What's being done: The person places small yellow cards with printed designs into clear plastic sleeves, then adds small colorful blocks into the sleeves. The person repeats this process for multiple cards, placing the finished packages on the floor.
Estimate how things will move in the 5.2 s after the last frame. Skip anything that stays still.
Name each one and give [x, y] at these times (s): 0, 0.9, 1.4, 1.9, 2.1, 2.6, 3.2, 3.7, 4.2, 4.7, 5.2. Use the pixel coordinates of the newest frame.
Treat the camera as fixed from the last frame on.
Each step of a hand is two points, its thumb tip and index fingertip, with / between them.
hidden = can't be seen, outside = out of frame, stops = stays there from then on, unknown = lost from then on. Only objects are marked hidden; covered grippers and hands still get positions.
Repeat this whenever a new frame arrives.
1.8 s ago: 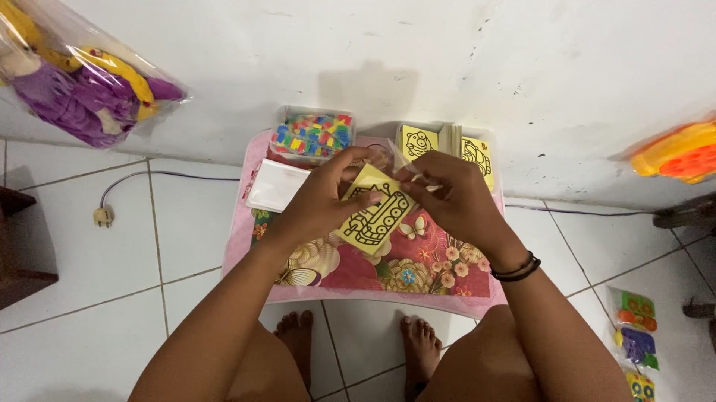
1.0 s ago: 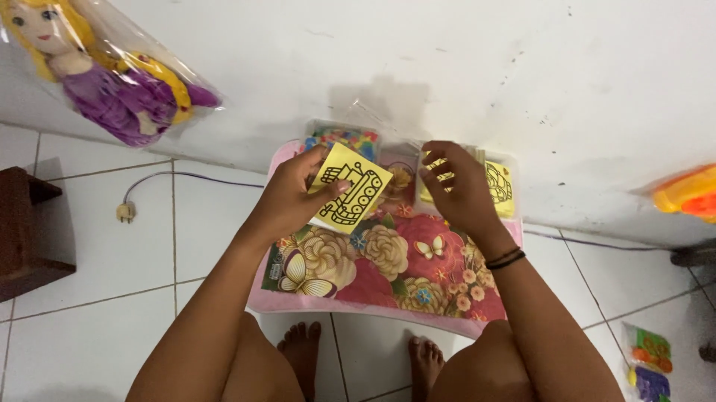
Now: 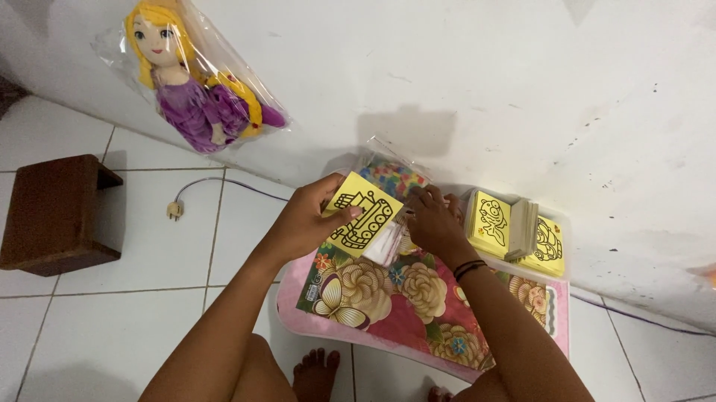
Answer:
yellow tank card in clear plastic sleeve: [361, 214] [400, 229] [438, 257] [449, 274] [447, 280] [442, 284] [435, 282] [445, 285] [460, 293] [459, 295] [463, 299]
small packet of colorful blocks: hidden [481, 195] [555, 224] [560, 234] [527, 245] [492, 252] [496, 248] [493, 253] [473, 269] [471, 263] [454, 277]
left hand: [359, 214]/[365, 194] [399, 232]/[404, 208] [433, 256]/[449, 232] [449, 272]/[466, 247] [449, 279]/[468, 247] [440, 274]/[462, 245] [444, 272]/[461, 250] [446, 271]/[461, 245] [483, 289]/[482, 255] [473, 281]/[481, 251] [474, 295]/[476, 253]
right hand: [409, 220]/[409, 204] [472, 207]/[488, 185] [539, 235]/[565, 203] [546, 236]/[566, 218] [516, 252]/[529, 227] [502, 255]/[506, 236] [513, 248]/[514, 227] [494, 260]/[499, 246] [481, 269]/[484, 267] [481, 262]/[477, 254] [467, 274]/[470, 258]

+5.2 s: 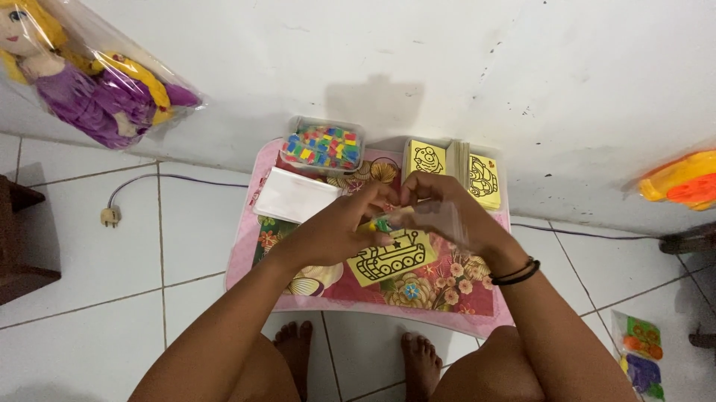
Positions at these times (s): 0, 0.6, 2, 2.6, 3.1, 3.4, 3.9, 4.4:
yellow tank card in clear plastic sleeve: [390, 246] [391, 242] [380, 241] [345, 205] [333, 214] [336, 212] stops
small packet of colorful blocks: [379, 226] [377, 224] [359, 229] [317, 200] [308, 206] stops
left hand: [394, 239]/[397, 198] [390, 241]/[395, 197] [374, 246]/[386, 189] [331, 214]/[332, 163] [322, 224]/[333, 183] [324, 222]/[337, 183] [333, 225]/[342, 180] [329, 223]/[341, 175]
right hand: [392, 220]/[395, 205] [394, 219]/[390, 200] [408, 189]/[395, 179] [411, 182]/[407, 171] [387, 175]/[389, 174] [390, 174]/[392, 171] [394, 171]/[393, 169] [400, 172]/[396, 169]

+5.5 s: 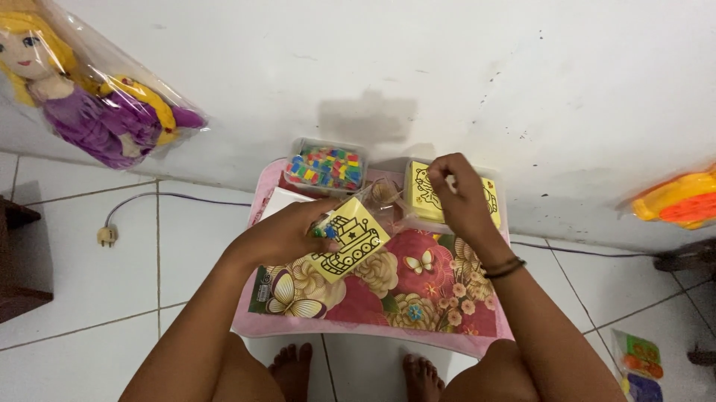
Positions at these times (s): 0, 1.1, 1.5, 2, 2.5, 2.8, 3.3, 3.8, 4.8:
yellow tank card in clear plastic sleeve: [349, 238] [393, 259] [386, 261] [392, 245] [400, 249] [401, 245] [402, 236] [400, 247] [395, 237]
small packet of colorful blocks: [324, 232] hidden hidden [367, 249] [373, 251] [374, 251] [384, 250] [381, 263] [370, 254]
left hand: [343, 253]/[355, 204] [391, 257]/[404, 217] [388, 244]/[403, 214] [384, 229]/[402, 209] [377, 224]/[401, 218] [384, 221]/[404, 205] [388, 203]/[404, 193] [386, 215]/[402, 206] [368, 204]/[384, 202]
right hand: [434, 171]/[431, 174] [447, 239]/[439, 234] [429, 254]/[417, 241] [434, 255]/[425, 219] [431, 228]/[421, 231] [446, 204]/[453, 165] [420, 227]/[433, 172] [423, 218]/[422, 201] [425, 230]/[458, 164]

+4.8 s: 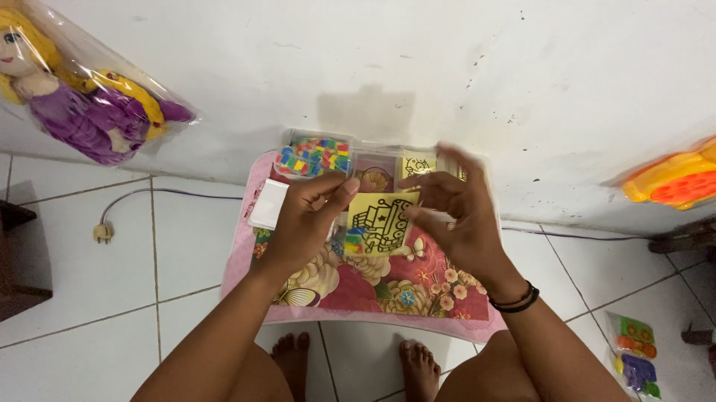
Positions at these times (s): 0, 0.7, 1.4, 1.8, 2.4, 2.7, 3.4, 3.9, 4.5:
yellow tank card in clear plastic sleeve: [379, 222] [390, 209] [388, 209] [389, 214] [381, 226] [386, 237] [385, 217] stops
small packet of colorful blocks: [355, 239] [364, 220] [361, 213] [364, 226] [353, 238] [358, 252] [362, 235] [359, 238] [367, 236]
left hand: [352, 190]/[369, 188] [366, 201]/[361, 158] [367, 197]/[371, 186] [364, 199]/[365, 183] [353, 201]/[356, 180] [361, 210]/[369, 183] [360, 201]/[353, 177] [358, 203]/[349, 177] [363, 196]/[356, 169]
right hand: [408, 214]/[439, 147] [414, 205]/[417, 162] [410, 203]/[405, 184] [421, 194]/[414, 189] [419, 205]/[416, 180] [421, 204]/[421, 196] [417, 194]/[412, 197] [416, 197]/[411, 191] [418, 201]/[416, 201]

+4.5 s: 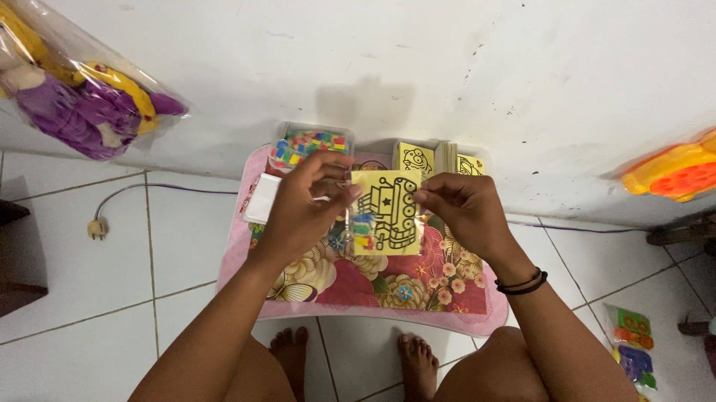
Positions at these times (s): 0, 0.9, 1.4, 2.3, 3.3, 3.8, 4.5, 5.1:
yellow tank card in clear plastic sleeve: [385, 212] [430, 201] [518, 180] [476, 245] [477, 241] [476, 242] [477, 242] hidden
small packet of colorful blocks: [364, 230] [409, 217] [495, 191] [469, 245] hidden hidden hidden hidden
left hand: [359, 189]/[352, 162] [386, 199]/[390, 178] [458, 214]/[467, 194] [486, 226]/[499, 206] [483, 235]/[489, 229] [475, 238]/[485, 230] [468, 238]/[479, 230] [423, 234]/[442, 218]
right hand: [416, 194]/[413, 194] [452, 198]/[453, 203] [544, 179]/[542, 188] [487, 242]/[488, 255] [489, 240]/[490, 245] [475, 249]/[482, 236] [482, 249]/[489, 233] [512, 203]/[522, 184]

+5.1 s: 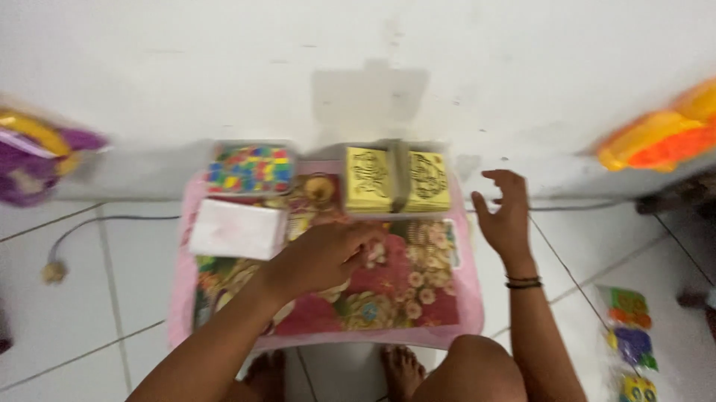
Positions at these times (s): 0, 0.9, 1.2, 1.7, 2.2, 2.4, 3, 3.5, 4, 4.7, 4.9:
stack of clear plastic sleeves: [237, 230] [237, 230] [237, 230] [237, 230] [224, 221] [225, 222] [241, 225] [244, 229] [228, 228] stops
left hand: [367, 256]/[388, 233] [244, 257]/[259, 247] [247, 264]/[261, 253] [253, 261]/[265, 254] [253, 252]/[258, 251] [258, 252]/[265, 253] [261, 253]/[268, 254] [264, 252]/[271, 254] [256, 254]/[269, 254] [262, 256]/[273, 253] [264, 253]/[271, 253]
right hand: [476, 195]/[484, 173] [301, 229]/[301, 223] [299, 236]/[291, 230] [300, 236]/[296, 234] [294, 231]/[293, 228] [291, 232]/[292, 229] [307, 227]/[295, 221] [295, 230]/[292, 220] [282, 223]/[272, 219] [290, 205]/[278, 204] [299, 215]/[287, 219]

